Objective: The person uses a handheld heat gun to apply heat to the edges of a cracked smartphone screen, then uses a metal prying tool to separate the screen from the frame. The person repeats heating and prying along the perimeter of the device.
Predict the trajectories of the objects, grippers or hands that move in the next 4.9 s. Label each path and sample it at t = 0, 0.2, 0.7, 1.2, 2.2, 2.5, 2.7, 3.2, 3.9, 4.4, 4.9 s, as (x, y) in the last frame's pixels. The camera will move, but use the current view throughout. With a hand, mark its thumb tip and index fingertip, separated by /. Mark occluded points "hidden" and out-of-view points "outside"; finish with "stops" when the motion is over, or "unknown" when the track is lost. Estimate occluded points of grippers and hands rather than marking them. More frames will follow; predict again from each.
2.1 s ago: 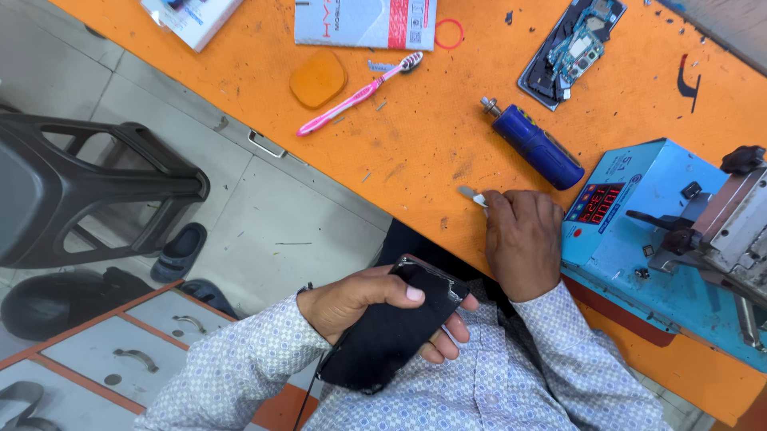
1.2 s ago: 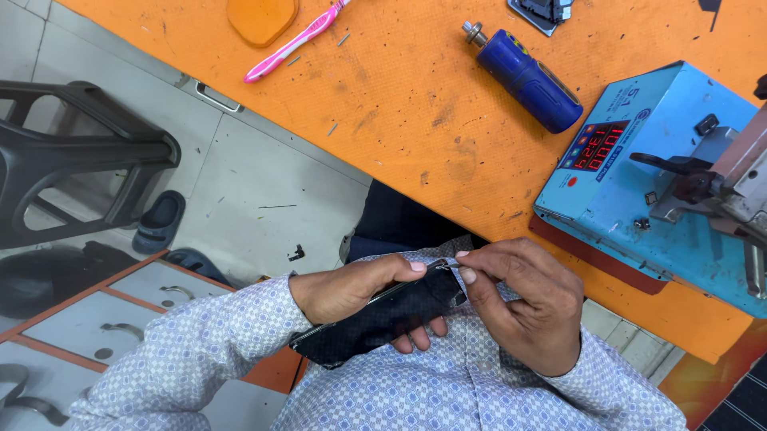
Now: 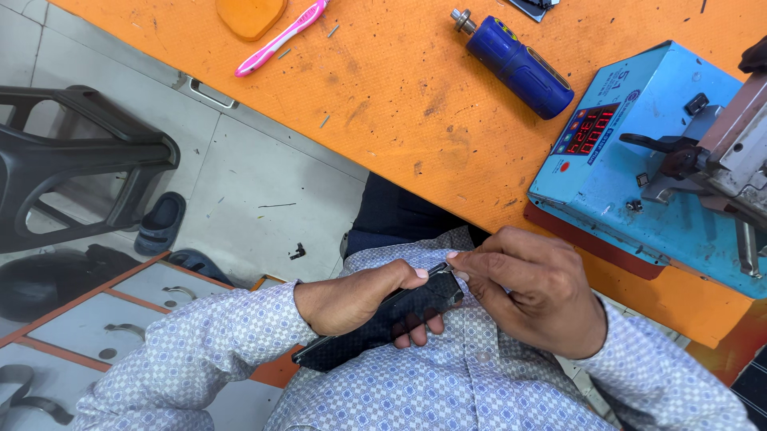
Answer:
slim silver utility knife: (509, 261) (514, 261) (513, 260) (511, 264) (507, 273) (525, 272) hidden hidden hidden hidden (521, 265)
left hand: (419, 269)/(439, 322) (419, 270)/(439, 321) (422, 269)/(441, 316) (416, 256)/(450, 300) (419, 257)/(452, 303) (421, 264)/(445, 313) (424, 266)/(443, 318) (427, 266)/(444, 316) (432, 266)/(441, 319) (431, 268)/(441, 316) (432, 274)/(438, 324)
right hand: (467, 276)/(453, 257) (470, 277)/(454, 263) (464, 281)/(453, 263) (462, 266)/(461, 249) (465, 277)/(456, 262) (475, 279)/(469, 266) (480, 270)/(479, 259) (469, 278)/(471, 267) (467, 282)/(477, 274) (469, 287)/(472, 275) (483, 291)/(469, 278)

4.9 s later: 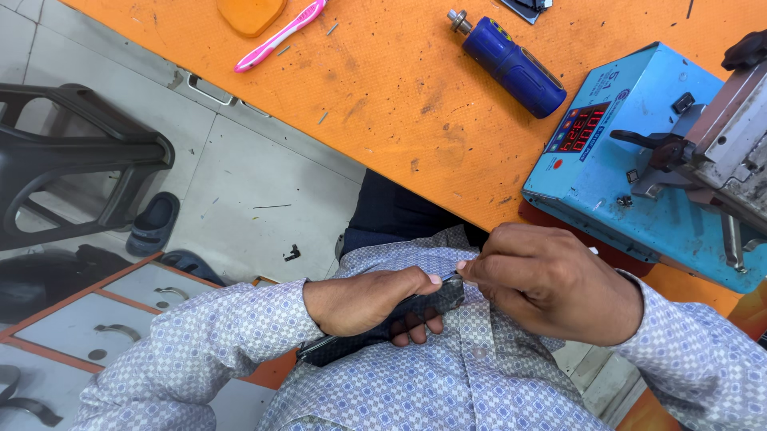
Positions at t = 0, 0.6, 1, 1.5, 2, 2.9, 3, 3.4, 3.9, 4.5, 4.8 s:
cracked black smartphone: (383, 322) (380, 319) (381, 319) (377, 306) (374, 298) (384, 316) (384, 317) (384, 309) stops
slim silver utility knife: (521, 263) (514, 279) (514, 285) (488, 199) (458, 103) stops
left hand: (432, 272)/(438, 322) (428, 266)/(444, 315) (431, 267)/(442, 321) (417, 253)/(445, 300) (404, 232)/(440, 282) (432, 251)/(450, 298) (435, 254)/(451, 303) (433, 248)/(451, 303) (437, 253)/(451, 309) stops
right hand: (483, 289)/(470, 276) (473, 282)/(466, 272) (472, 283)/(470, 277) (467, 245)/(467, 235) (439, 234)/(433, 217) (459, 279)/(461, 258) (460, 284)/(462, 264) (464, 274)/(466, 248) (469, 281)/(461, 258) (469, 284)/(465, 262) (476, 284)/(461, 262)

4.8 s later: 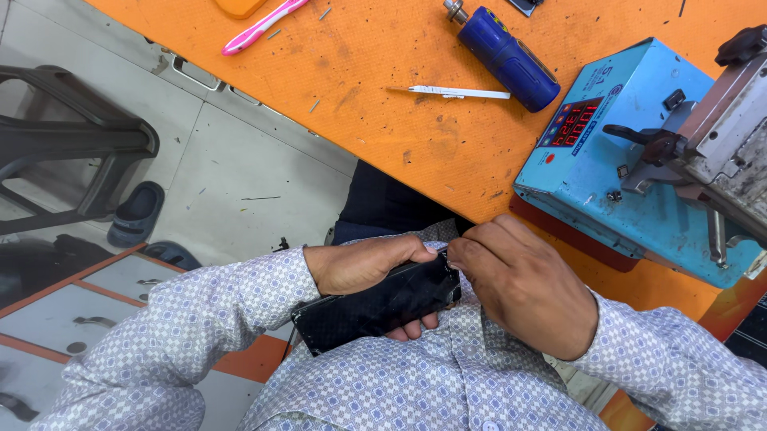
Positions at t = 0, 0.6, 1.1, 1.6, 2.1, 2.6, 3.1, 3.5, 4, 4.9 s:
cracked black smartphone: (378, 304) (374, 291) (334, 258) (327, 329) (356, 236) (317, 141) (305, 145) (296, 147) (281, 138) (256, 133)
slim silver utility knife: (453, 91) (453, 91) (453, 91) (453, 91) (453, 91) (453, 91) (453, 91) (453, 91) (446, 96) (423, 35)
left hand: (429, 247)/(442, 306) (411, 233)/(446, 293) (338, 188)/(394, 232) (334, 244)/(437, 261) (326, 210)/(394, 195) (340, 156)/(360, 99) (346, 158)/(356, 91) (338, 162)/(346, 102) (312, 154)/(324, 73) (307, 137)/(276, 67)
right hand: (469, 278)/(454, 256) (491, 247)/(490, 239) (397, 299)/(412, 233) (488, 305)/(517, 254) (413, 278)/(426, 180) (409, 230)/(441, 184) (406, 225)/(416, 222) (402, 229)/(424, 223) (456, 124)/(459, 107) (424, 164)/(430, 123)

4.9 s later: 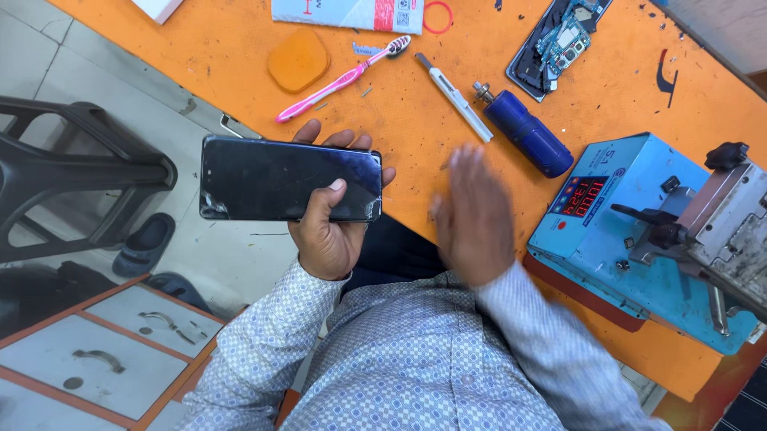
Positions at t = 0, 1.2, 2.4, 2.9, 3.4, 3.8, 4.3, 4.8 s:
cracked black smartphone: (292, 181) (314, 233) (353, 170) (357, 173) (357, 173) (356, 176) (357, 180) (358, 183)
blue handheld rotary tool: (526, 132) (446, 386) (462, 232) (464, 232) (454, 229) (450, 228) stops
left hand: (339, 187)/(314, 124) (377, 258)/(376, 168) (400, 172)/(384, 117) (407, 175)/(390, 123) (409, 175)/(390, 118) (409, 179)/(391, 118) (410, 181)/(393, 129) (410, 180)/(393, 134)
right hand: (436, 212)/(444, 177) (424, 359)/(461, 336) (464, 242)/(466, 206) (463, 240)/(465, 211) (455, 241)/(464, 208) (454, 240)/(464, 207) stops

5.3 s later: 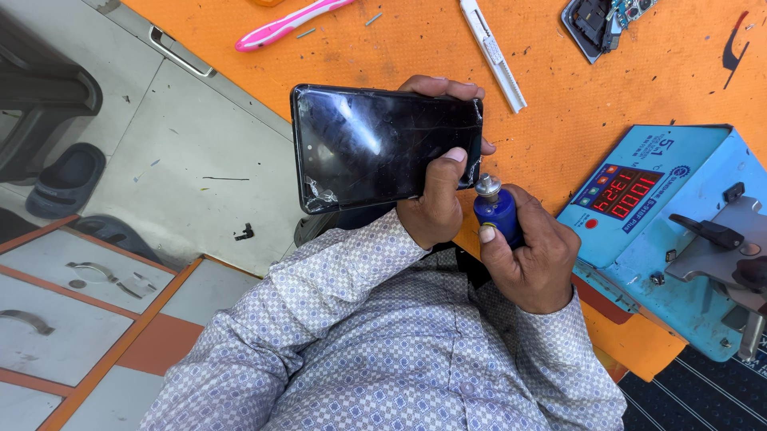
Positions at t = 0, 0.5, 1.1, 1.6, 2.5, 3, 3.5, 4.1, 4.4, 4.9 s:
cracked black smartphone: (388, 146) (388, 147) (388, 148) (384, 147) (407, 156) (401, 158) (378, 157) (386, 167) (386, 179) (386, 202)
blue handheld rotary tool: (497, 217) (498, 216) (496, 217) (524, 245) (511, 310) (501, 328) (519, 187) (532, 199) stops
left hand: (453, 154)/(442, 93) (454, 150)/(444, 93) (454, 151)/(445, 95) (454, 152)/(443, 96) (456, 182)/(467, 111) (461, 190)/(466, 110) (433, 180)/(437, 106) (452, 201)/(451, 109) (459, 208)/(461, 114) (480, 213)/(472, 135)
right hand: (483, 221)/(502, 185) (485, 221)/(503, 186) (482, 221)/(502, 185) (507, 238)/(527, 199) (496, 311)/(515, 265) (489, 329)/(507, 275) (494, 186)/(540, 143) (502, 196)/(526, 175) (505, 230)/(533, 228) (482, 247)/(513, 243)

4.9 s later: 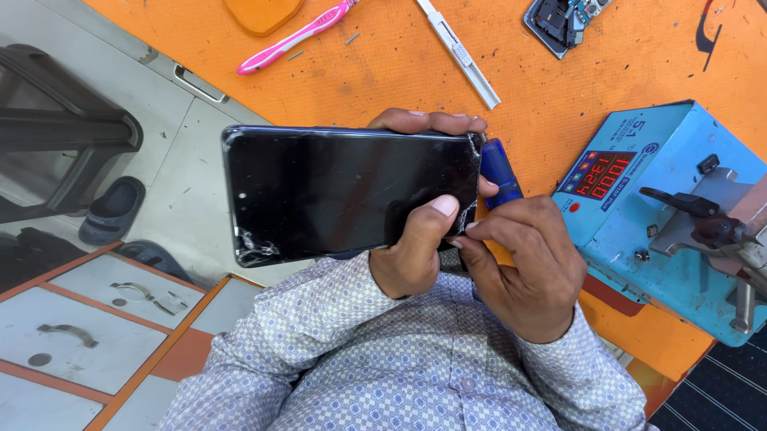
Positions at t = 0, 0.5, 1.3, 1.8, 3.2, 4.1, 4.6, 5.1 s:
cracked black smartphone: (352, 193) (363, 169) (362, 187) (381, 169) (349, 149) (348, 143) (348, 149) (355, 151)
blue handheld rotary tool: (502, 186) (502, 186) (502, 186) (502, 186) (497, 180) (484, 220) (475, 212) (476, 209)
left hand: (441, 197)/(423, 126) (447, 177)/(420, 117) (448, 202)/(436, 129) (438, 189)/(435, 121) (420, 152)/(393, 76) (401, 143)/(395, 82) (403, 147)/(399, 89) (411, 150)/(402, 91)
right hand: (457, 235)/(482, 227) (459, 222)/(473, 224) (478, 249)/(482, 237) (488, 244)/(484, 241) (479, 185)/(512, 143) (476, 218)/(474, 180) (463, 218)/(475, 178) (462, 215)/(475, 177)

